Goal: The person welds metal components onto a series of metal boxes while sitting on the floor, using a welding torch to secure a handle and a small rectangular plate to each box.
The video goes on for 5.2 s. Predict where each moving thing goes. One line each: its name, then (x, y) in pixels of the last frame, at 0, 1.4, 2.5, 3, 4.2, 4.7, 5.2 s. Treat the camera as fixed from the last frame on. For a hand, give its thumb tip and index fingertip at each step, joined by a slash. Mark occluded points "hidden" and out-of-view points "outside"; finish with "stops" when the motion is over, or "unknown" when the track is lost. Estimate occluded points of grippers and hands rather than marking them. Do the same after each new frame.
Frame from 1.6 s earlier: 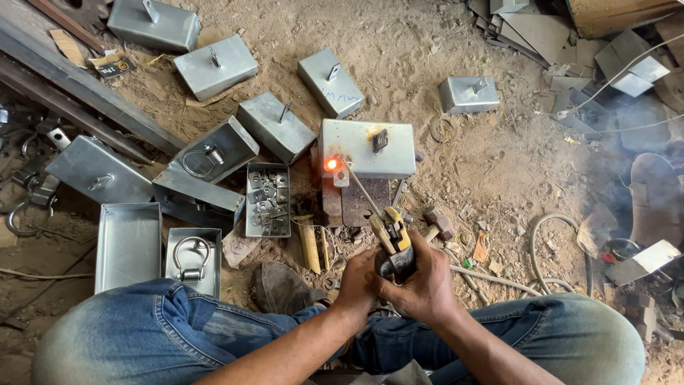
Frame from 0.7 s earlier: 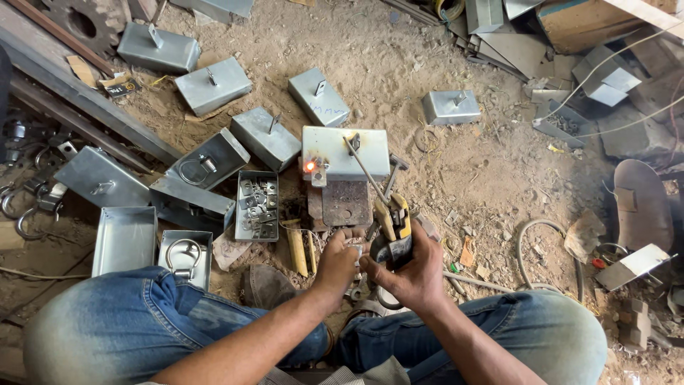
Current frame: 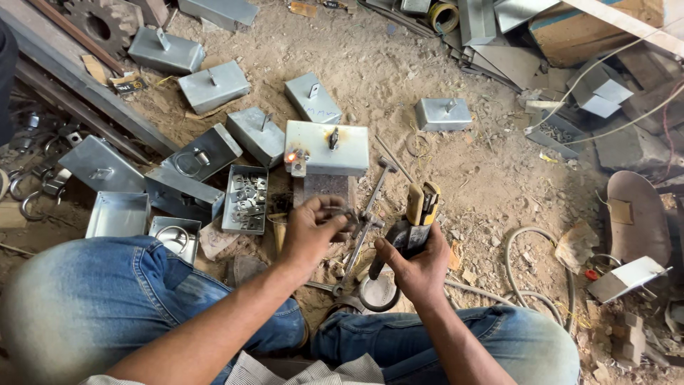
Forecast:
yellow and black welding electrode holder: (414, 225) (444, 221) (439, 217) (437, 202) (415, 199) (402, 195) (396, 193)
small metal plate with hole: hidden (306, 97) hidden (338, 122) (349, 141) stops
left hand: (342, 219)/(344, 205) (310, 105)/(312, 93) (295, 119)/(296, 116) (335, 126)/(339, 117) (346, 139)/(349, 132) (346, 130)/(345, 130) (352, 107)/(342, 120)
right hand: (379, 241)/(401, 227) (414, 232)/(432, 229) (407, 226)/(428, 224) (404, 213)/(426, 210) (384, 217)/(405, 206) (370, 213)/(391, 203) (369, 212)/(388, 201)

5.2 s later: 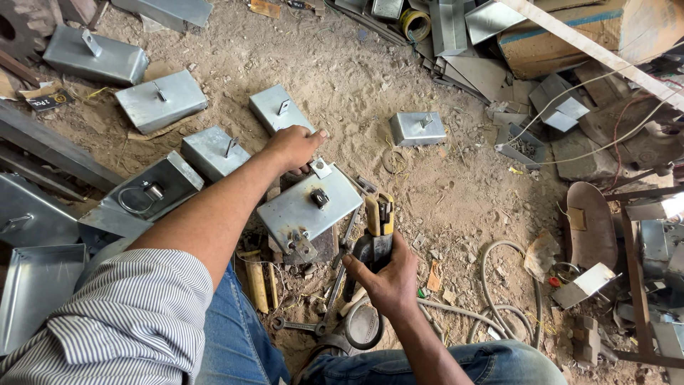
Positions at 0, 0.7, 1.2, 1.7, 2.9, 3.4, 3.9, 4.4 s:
left hand: (323, 134)/(311, 144) (320, 159)/(317, 149) (316, 160)/(315, 148) (315, 159)/(314, 148) (321, 140)/(312, 143) (322, 138)/(312, 137) (323, 138)/(315, 149) (322, 151)/(317, 151)

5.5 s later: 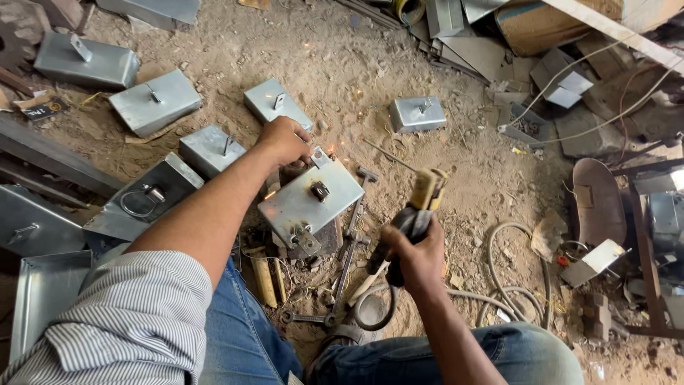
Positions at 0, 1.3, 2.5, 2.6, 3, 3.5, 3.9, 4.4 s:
yellow and black welding electrode holder: (418, 211) (379, 223) (371, 224) (372, 224) (374, 223) (376, 223) (376, 226) (383, 227)
left hand: (311, 151)/(310, 143) (309, 149)/(309, 143) (310, 151)/(309, 143) (310, 151)/(309, 144) (307, 136)/(306, 129) (309, 151)/(305, 132) (301, 144)/(303, 127) (306, 150)/(303, 130)
right hand: (384, 229)/(400, 225) (349, 246)/(370, 233) (343, 250)/(362, 236) (344, 251)/(362, 237) (346, 249)/(364, 232) (345, 250)/(365, 236) (341, 250)/(366, 237) (348, 246)/(372, 235)

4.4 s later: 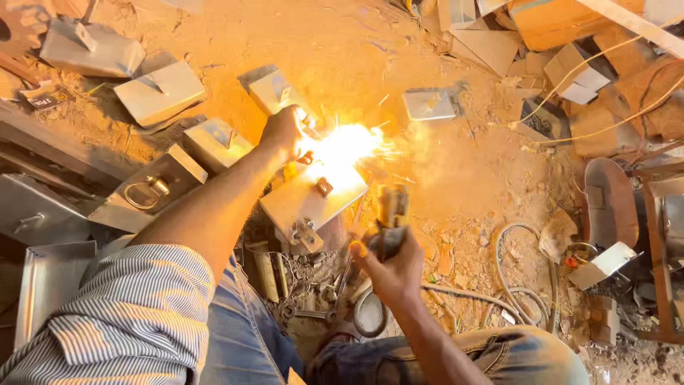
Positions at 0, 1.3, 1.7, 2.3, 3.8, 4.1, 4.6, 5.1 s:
yellow and black welding electrode holder: (390, 225) (406, 217) (407, 220) (395, 229) (376, 239) stops
left hand: (313, 145)/(310, 126) (220, 69)/outside (115, 118)/outside (369, 314)/(370, 274) (374, 334)/(362, 276) (373, 333)/(359, 268) (371, 334)/(361, 272) (370, 330)/(363, 272)
right hand: (354, 244)/(379, 233) (371, 236)/(392, 234) (370, 243)/(386, 236) (367, 256)/(385, 236) (354, 259)/(372, 244) stops

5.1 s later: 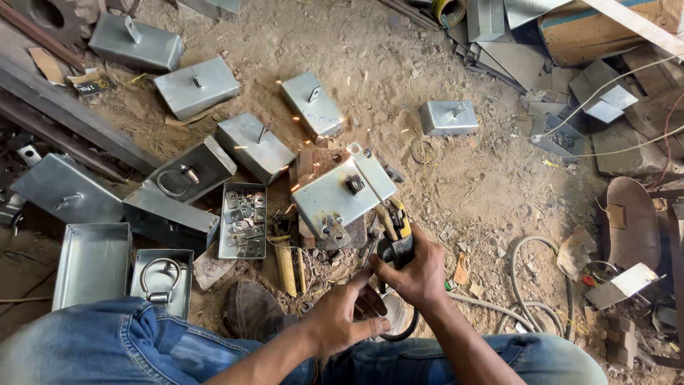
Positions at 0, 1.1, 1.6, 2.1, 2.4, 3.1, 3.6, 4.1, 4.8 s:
yellow and black welding electrode holder: (395, 237) (396, 235) (406, 238) (399, 238) (397, 238) (408, 238) (406, 235) (405, 234) (425, 233)
right hand: (374, 256)/(391, 242) (374, 258)/(389, 240) (377, 255)/(396, 234) (377, 259)/(393, 243) (374, 260)/(392, 243) (383, 257)/(400, 240) (378, 257)/(396, 243) (380, 255)/(395, 241) (391, 250)/(411, 236)

